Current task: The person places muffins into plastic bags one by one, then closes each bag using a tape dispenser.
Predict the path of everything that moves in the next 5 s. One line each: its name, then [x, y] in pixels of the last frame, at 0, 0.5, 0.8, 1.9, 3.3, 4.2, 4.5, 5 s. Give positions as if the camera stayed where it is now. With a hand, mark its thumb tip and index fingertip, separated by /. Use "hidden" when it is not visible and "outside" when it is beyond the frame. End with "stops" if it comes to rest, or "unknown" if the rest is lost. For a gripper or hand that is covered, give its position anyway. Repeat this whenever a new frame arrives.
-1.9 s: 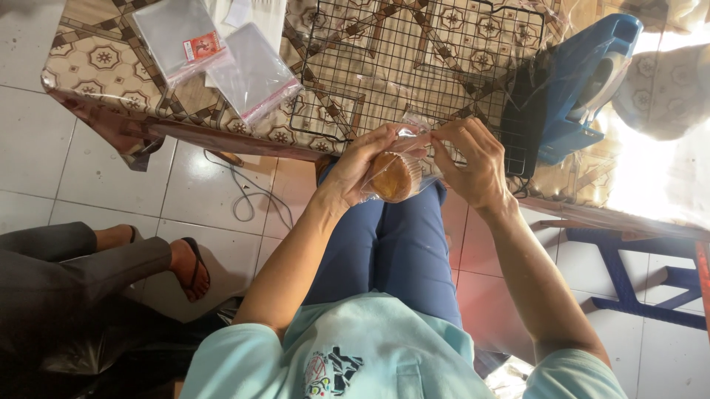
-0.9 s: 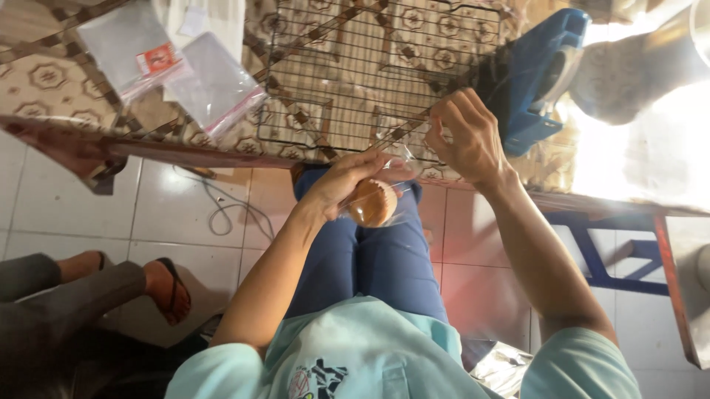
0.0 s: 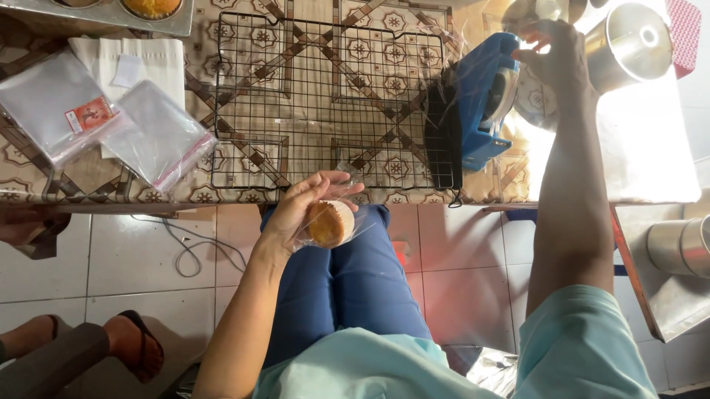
muffin in clear plastic bag: [330, 222] [344, 213] [334, 221] [313, 241] [310, 240] [310, 244] [305, 242] [313, 238]
left hand: [328, 178]/[346, 179] [332, 172]/[347, 175] [316, 176]/[335, 183] [303, 195]/[303, 201] [295, 194]/[293, 207] [296, 200]/[301, 206] [298, 201]/[301, 206] [325, 223]/[319, 223]
right hand: [514, 53]/[523, 32] [396, 181]/[390, 171] [355, 201]/[357, 202] [332, 220]/[339, 217] [324, 218]/[323, 218] [321, 216]/[321, 225] [313, 230]/[311, 220] [324, 234]/[323, 233]

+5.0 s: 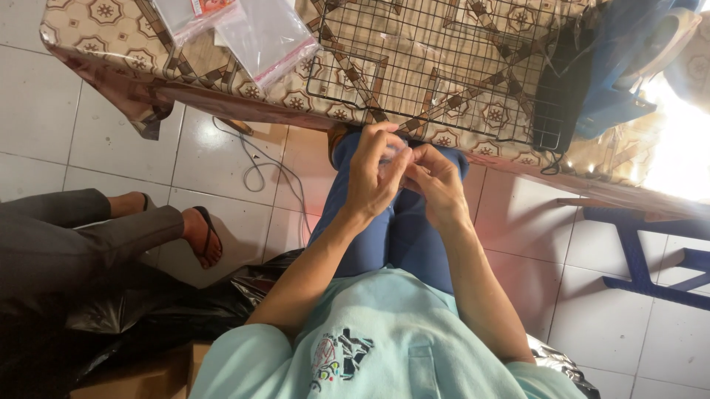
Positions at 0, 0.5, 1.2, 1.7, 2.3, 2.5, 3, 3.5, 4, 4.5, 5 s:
muffin in clear plastic bag: [392, 164] [388, 174] [376, 183] [365, 178] [398, 173] [404, 165] [424, 156] [421, 159] [419, 141] [424, 144] [424, 147]
left hand: [410, 150]/[403, 150] [387, 157]/[386, 135] [367, 140]/[374, 174] [350, 122]/[376, 150] [394, 205]/[399, 135] [400, 196]/[406, 134] [407, 191]/[436, 127] [409, 172]/[448, 151] [421, 152]/[419, 113] [428, 158]/[426, 114] [426, 159]/[424, 118]
right hand: [402, 164]/[401, 163] [401, 166]/[404, 173] [385, 200]/[382, 177] [369, 200]/[378, 170] [392, 210]/[397, 141] [398, 196]/[404, 143] [426, 178]/[421, 151] [433, 164]/[421, 174] [468, 166]/[446, 156] [680, 89]/[661, 98] [660, 82]/[674, 93]

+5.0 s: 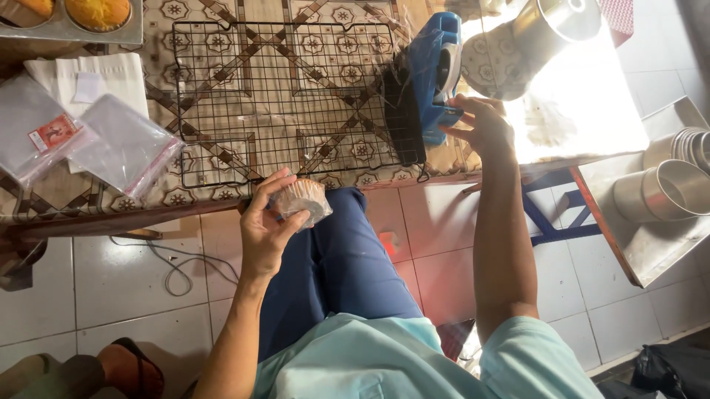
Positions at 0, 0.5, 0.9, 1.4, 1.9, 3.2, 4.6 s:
muffin in clear plastic bag: [302, 203] [306, 206] [307, 207] [301, 208] [301, 204] [300, 206] [317, 222]
blue tape dispenser: [435, 78] [435, 78] [435, 78] [435, 78] [435, 78] [435, 78] [444, 58]
left hand: [307, 212]/[291, 179] [309, 215]/[294, 183] [311, 216]/[295, 184] [304, 219]/[294, 188] [305, 216]/[294, 184] [304, 218]/[288, 183] [322, 234]/[309, 200]
right hand: [457, 96]/[471, 100] [465, 105]/[464, 105] [469, 77]/[473, 78] [454, 69]/[480, 84] [497, 28]/[503, 42] [474, 89]/[478, 81] [470, 100]/[464, 101]

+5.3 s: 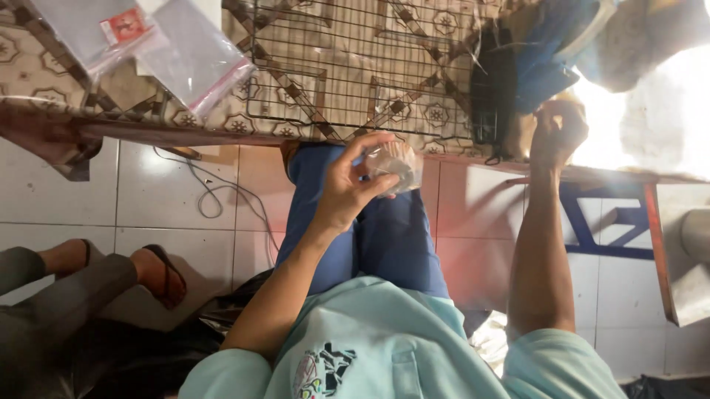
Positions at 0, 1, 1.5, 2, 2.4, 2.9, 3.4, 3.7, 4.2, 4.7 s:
muffin in clear plastic bag: [392, 166] [383, 171] [383, 166] [391, 171] [386, 177] [316, 182] [257, 221] [246, 239] [234, 249] [234, 249]
left hand: [397, 179]/[393, 142] [393, 183]/[392, 145] [399, 194]/[398, 144] [390, 196]/[387, 139] [382, 195]/[385, 147] [318, 204]/[309, 149] [262, 243]/[239, 185] [249, 264]/[225, 203] [243, 272]/[212, 217] [239, 272]/[207, 216]
right hand: [544, 112]/[540, 111] [405, 180]/[414, 182] [405, 178]/[415, 171] [448, 134]/[440, 120] [585, 58]/[589, 66] outside outside outside unknown

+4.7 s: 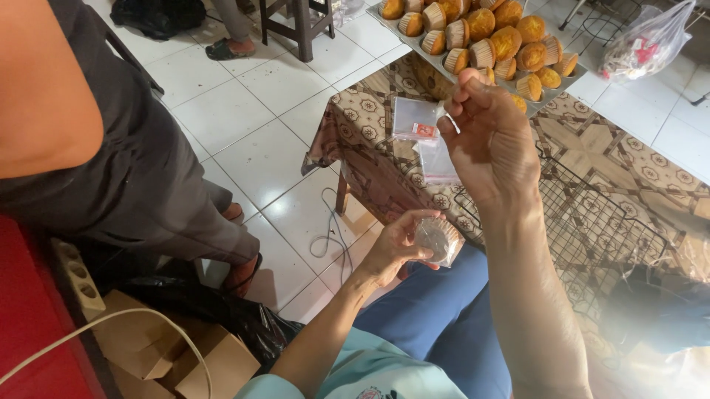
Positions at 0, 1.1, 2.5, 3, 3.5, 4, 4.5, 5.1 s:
muffin in clear plastic bag: [438, 241] [441, 237] [459, 241] [485, 254] [486, 263] [497, 269] [487, 234] [487, 232]
left hand: [432, 254]/[439, 216] [437, 250]/[443, 214] [452, 255]/[462, 217] [478, 268]/[489, 233] [479, 276]/[492, 244] [491, 280]/[503, 251] [483, 243]/[488, 216] [483, 238]/[498, 210]
right hand: [468, 86]/[469, 86] [523, 72]/[522, 64] outside outside outside [685, 339]/[681, 342] [670, 320]/[658, 306] [499, 232]/[484, 206]

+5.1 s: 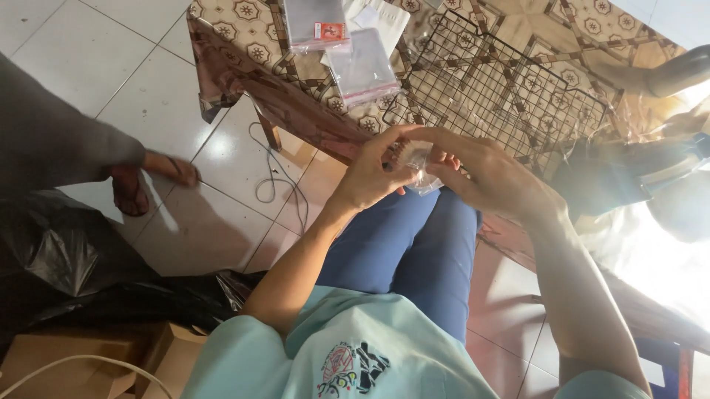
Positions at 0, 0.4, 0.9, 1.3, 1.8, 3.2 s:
muffin in clear plastic bag: [417, 166] [425, 161] [429, 147] [424, 122] [461, 119] [605, 68]
left hand: [415, 173]/[427, 131] [432, 174]/[434, 130] [423, 155]/[430, 114] [420, 142]/[436, 93] [431, 132]/[433, 90] [444, 186]/[451, 181]
right hand: [429, 167]/[407, 137] [427, 159]/[433, 100] outside [453, 78]/[431, 71] [469, 129]/[462, 93] [612, 69]/[631, 49]

